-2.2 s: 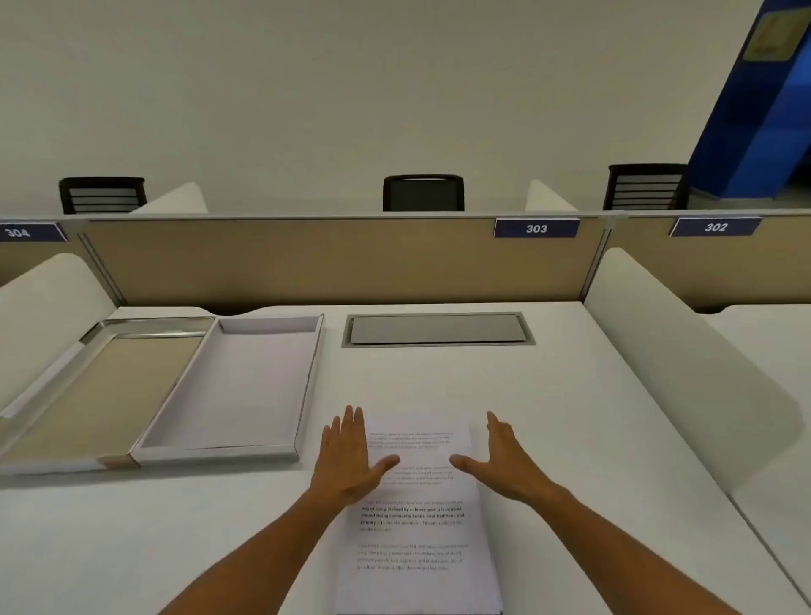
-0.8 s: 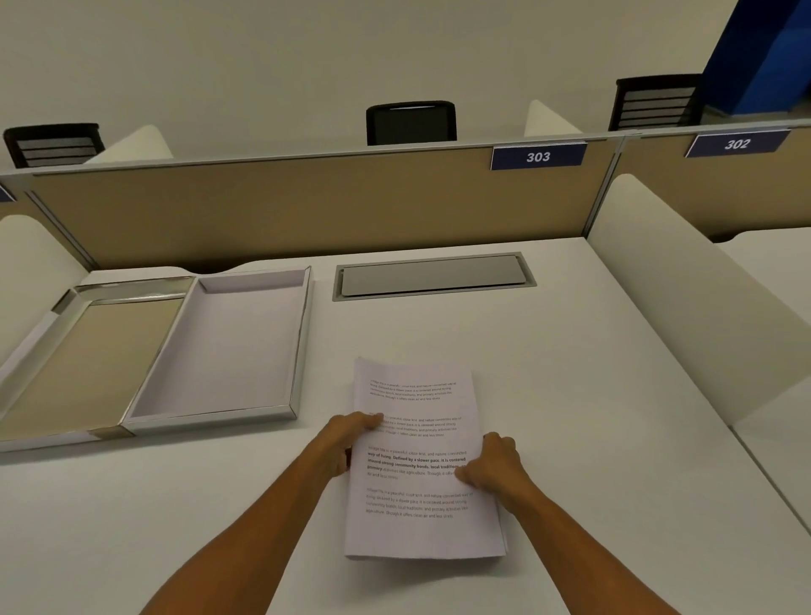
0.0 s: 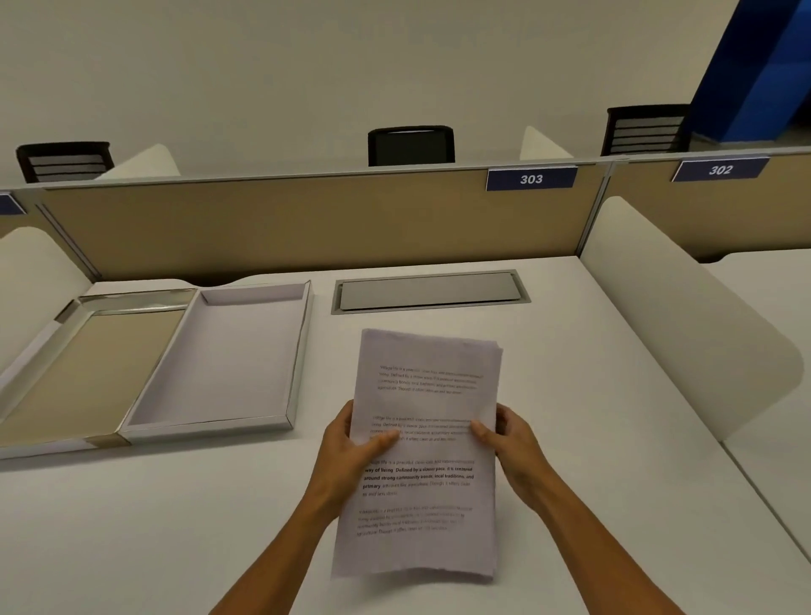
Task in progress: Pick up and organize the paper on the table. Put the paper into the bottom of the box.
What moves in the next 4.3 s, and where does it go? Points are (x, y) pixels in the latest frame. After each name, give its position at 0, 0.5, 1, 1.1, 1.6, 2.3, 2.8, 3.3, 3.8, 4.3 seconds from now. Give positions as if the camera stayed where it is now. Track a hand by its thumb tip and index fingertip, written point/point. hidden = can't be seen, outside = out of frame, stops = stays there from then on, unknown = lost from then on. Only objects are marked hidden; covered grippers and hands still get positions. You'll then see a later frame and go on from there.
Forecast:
stack of printed paper: (422, 450) (417, 413) (412, 407) (412, 406) (414, 407) (412, 407) (399, 460) (295, 411) (225, 344) (235, 348)
left hand: (395, 433)/(379, 406) (381, 424)/(365, 390) (372, 413)/(355, 381) (372, 415)/(355, 382) (368, 419)/(353, 386) (363, 415)/(355, 394) (348, 441)/(342, 444) (247, 385)/(237, 389) (192, 328)/(185, 330) (206, 339)/(201, 343)
right hand: (467, 420)/(476, 404) (468, 422)/(478, 388) (473, 412)/(471, 386) (473, 414)/(470, 387) (475, 414)/(469, 387) (469, 423)/(462, 407) (448, 441)/(443, 437) (340, 387)/(338, 385) (269, 331)/(281, 333) (273, 337)/(279, 340)

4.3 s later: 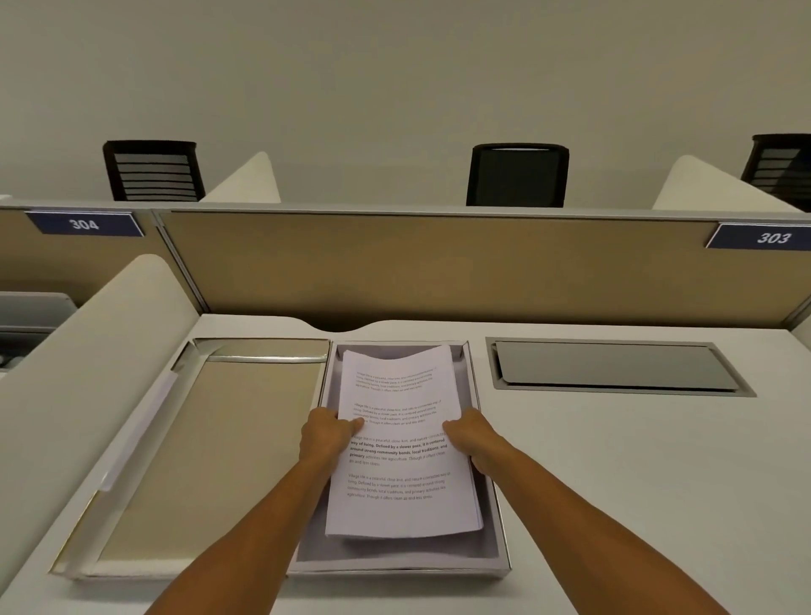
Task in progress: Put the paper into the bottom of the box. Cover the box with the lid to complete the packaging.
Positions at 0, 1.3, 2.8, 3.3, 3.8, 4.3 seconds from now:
gold-edged box lid with white panel: (213, 448) (213, 448) (213, 448) (218, 448) (199, 425) (269, 400)
left hand: (362, 422)/(353, 426) (364, 421)/(356, 432) (199, 568)/(138, 592) (196, 552)/(133, 553) (210, 518)/(112, 513) (272, 509)/(197, 482)
right hand: (449, 429)/(446, 428) (441, 442)/(456, 427) (383, 512)/(399, 454) (402, 484)/(433, 432) (356, 467)/(396, 398) (293, 387)/(291, 388)

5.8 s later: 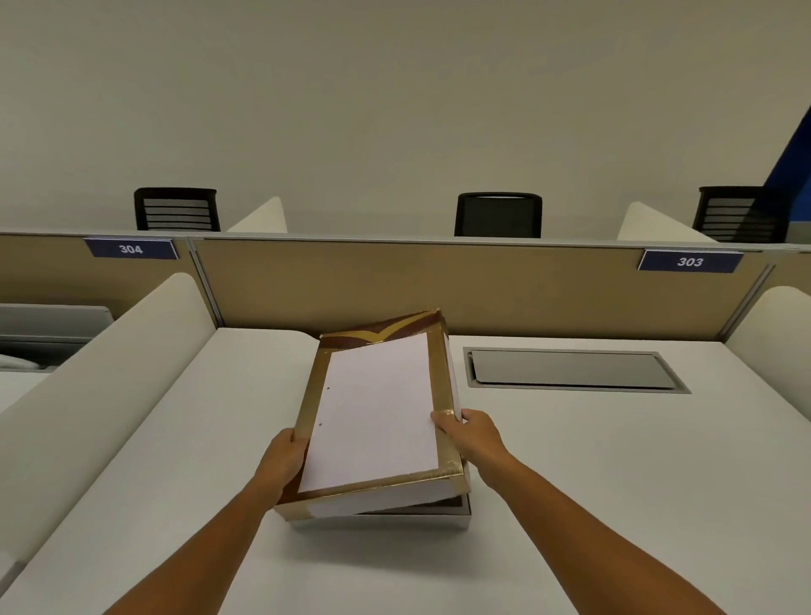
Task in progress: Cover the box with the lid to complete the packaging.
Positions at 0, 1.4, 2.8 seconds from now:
gold-edged box lid with white panel: (376, 413) (386, 428) (387, 432)
left hand: (306, 432)/(306, 441) (368, 412)/(349, 386) (389, 398)/(355, 370)
right hand: (436, 412)/(445, 424) (401, 414)/(427, 384) (412, 405)/(435, 368)

